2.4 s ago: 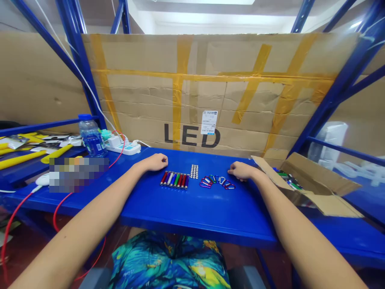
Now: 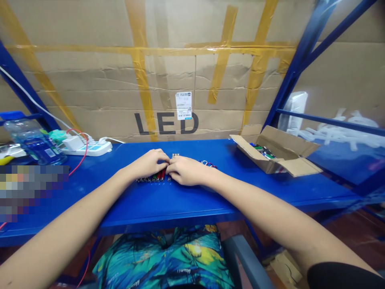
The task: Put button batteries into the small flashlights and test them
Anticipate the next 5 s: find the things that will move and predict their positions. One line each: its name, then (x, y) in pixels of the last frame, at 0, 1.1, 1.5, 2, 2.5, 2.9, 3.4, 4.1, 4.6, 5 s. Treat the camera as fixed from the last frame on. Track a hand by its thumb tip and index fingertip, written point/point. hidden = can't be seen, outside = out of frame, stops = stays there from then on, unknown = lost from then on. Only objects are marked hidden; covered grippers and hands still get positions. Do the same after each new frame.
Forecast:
purple mini flashlight body: (170, 176) (178, 166) (193, 142) (191, 146) stops
left hand: (169, 164)/(170, 168) (158, 148)/(163, 149) (163, 153)/(168, 155) (173, 149)/(177, 152) (173, 152)/(178, 154) (170, 152)/(179, 156) (168, 154)/(179, 157) (167, 151)/(169, 152) (162, 154)/(162, 154) (158, 153)/(160, 155)
right hand: (171, 173)/(169, 178) (178, 169)/(174, 170) (199, 146)/(191, 142) (197, 148)/(189, 147) (197, 149)/(188, 148) (197, 150)/(188, 149) (197, 151)/(187, 150) (196, 151)/(190, 152) (194, 149)/(186, 146) (191, 150)/(183, 150)

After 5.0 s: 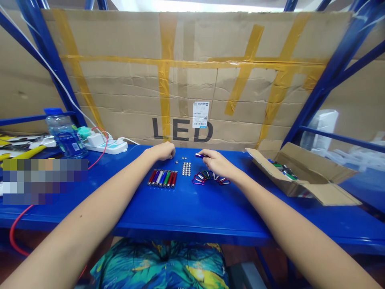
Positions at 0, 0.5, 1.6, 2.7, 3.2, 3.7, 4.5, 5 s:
purple mini flashlight body: (201, 156) (202, 154) (211, 157) stops
silver button battery: hidden (176, 152) (210, 155) hidden hidden hidden hidden hidden
silver button battery: (183, 158) (183, 158) (183, 158) (183, 158) (183, 158) (184, 159) (183, 147) (209, 154)
left hand: (170, 158)/(171, 159) (174, 155)/(176, 156) (209, 158)/(212, 158) (208, 159)/(211, 158) (190, 145)/(193, 147) (182, 158)/(184, 159) (182, 150)/(182, 151) (207, 155)/(209, 155)
right hand: (205, 159)/(196, 158) (202, 150)/(202, 158) (211, 155)/(210, 159) (212, 155)/(213, 158) (211, 156)/(210, 158) (210, 157)/(210, 160) (210, 156)/(210, 158) (209, 154)/(209, 155)

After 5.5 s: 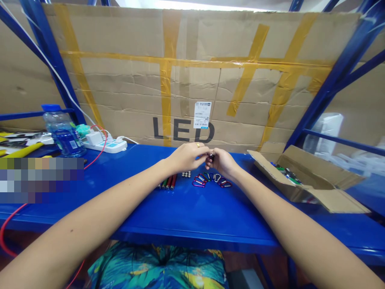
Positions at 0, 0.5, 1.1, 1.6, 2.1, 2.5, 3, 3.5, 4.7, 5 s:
purple mini flashlight body: (212, 157) (211, 157) (212, 157) (210, 158) (209, 156) (210, 158) (205, 148) (175, 128) (201, 149) (202, 149)
flashlight end cap: (177, 163) (177, 163) (177, 163) (177, 163) (177, 163) (177, 163) (177, 163) (177, 163) (208, 149) (209, 150)
silver button battery: (187, 159) (187, 159) (187, 159) (186, 157) (206, 150) hidden hidden hidden hidden hidden
left hand: (206, 156)/(210, 156) (206, 157)/(211, 157) (186, 155)/(189, 156) (185, 158)/(185, 159) (204, 151)/(205, 151) (207, 153)/(209, 158) (208, 153)/(207, 150) (177, 128)/(179, 127) (205, 151)/(207, 150) (204, 151)/(204, 151)
right hand: (210, 155)/(210, 155) (209, 156)/(210, 156) (209, 154)/(211, 156) (207, 156)/(209, 158) (206, 153)/(207, 156) (207, 153)/(208, 155) (205, 146)/(204, 149) (183, 160)/(180, 161) (207, 147)/(210, 149) (206, 148)/(209, 151)

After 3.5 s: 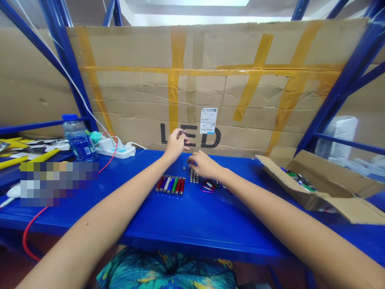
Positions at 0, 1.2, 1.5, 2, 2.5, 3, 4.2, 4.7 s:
purple mini flashlight body: (182, 135) (208, 155) (210, 155) stops
flashlight end cap: (184, 168) (216, 155) stops
left hand: (185, 135)/(186, 133) (213, 157)/(215, 156) (212, 157)/(212, 157) (212, 155)/(215, 158) (212, 155)/(214, 159) (213, 156)/(214, 158) (210, 157)/(211, 156) (212, 154)/(212, 157)
right hand: (191, 166)/(188, 167) (216, 153)/(218, 155) stops

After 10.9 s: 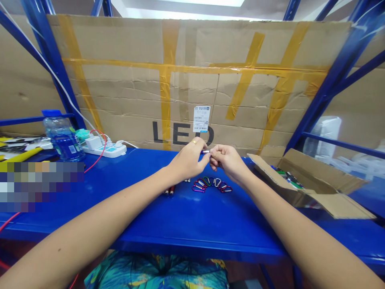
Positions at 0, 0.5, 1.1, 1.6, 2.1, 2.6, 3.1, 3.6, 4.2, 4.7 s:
purple mini flashlight body: (205, 152) (205, 152) (206, 156) (209, 158) (208, 154) (210, 156) (208, 152) (205, 155) (205, 156) (202, 154)
left hand: (207, 154)/(208, 154) (207, 153)/(207, 156) (209, 156)/(204, 162) (203, 160)/(208, 162) (206, 153)/(205, 160) (205, 156)/(206, 161) (207, 151)/(209, 153) (206, 156)/(205, 159) (207, 158)/(208, 158) (204, 155)/(207, 154)
right hand: (207, 150)/(213, 154) (208, 151)/(212, 154) (210, 155)/(214, 164) (209, 156)/(214, 165) (211, 153)/(216, 163) (210, 153)/(214, 162) (211, 152)/(217, 162) (208, 155)/(214, 163) (207, 155)/(213, 163) (209, 150)/(209, 159)

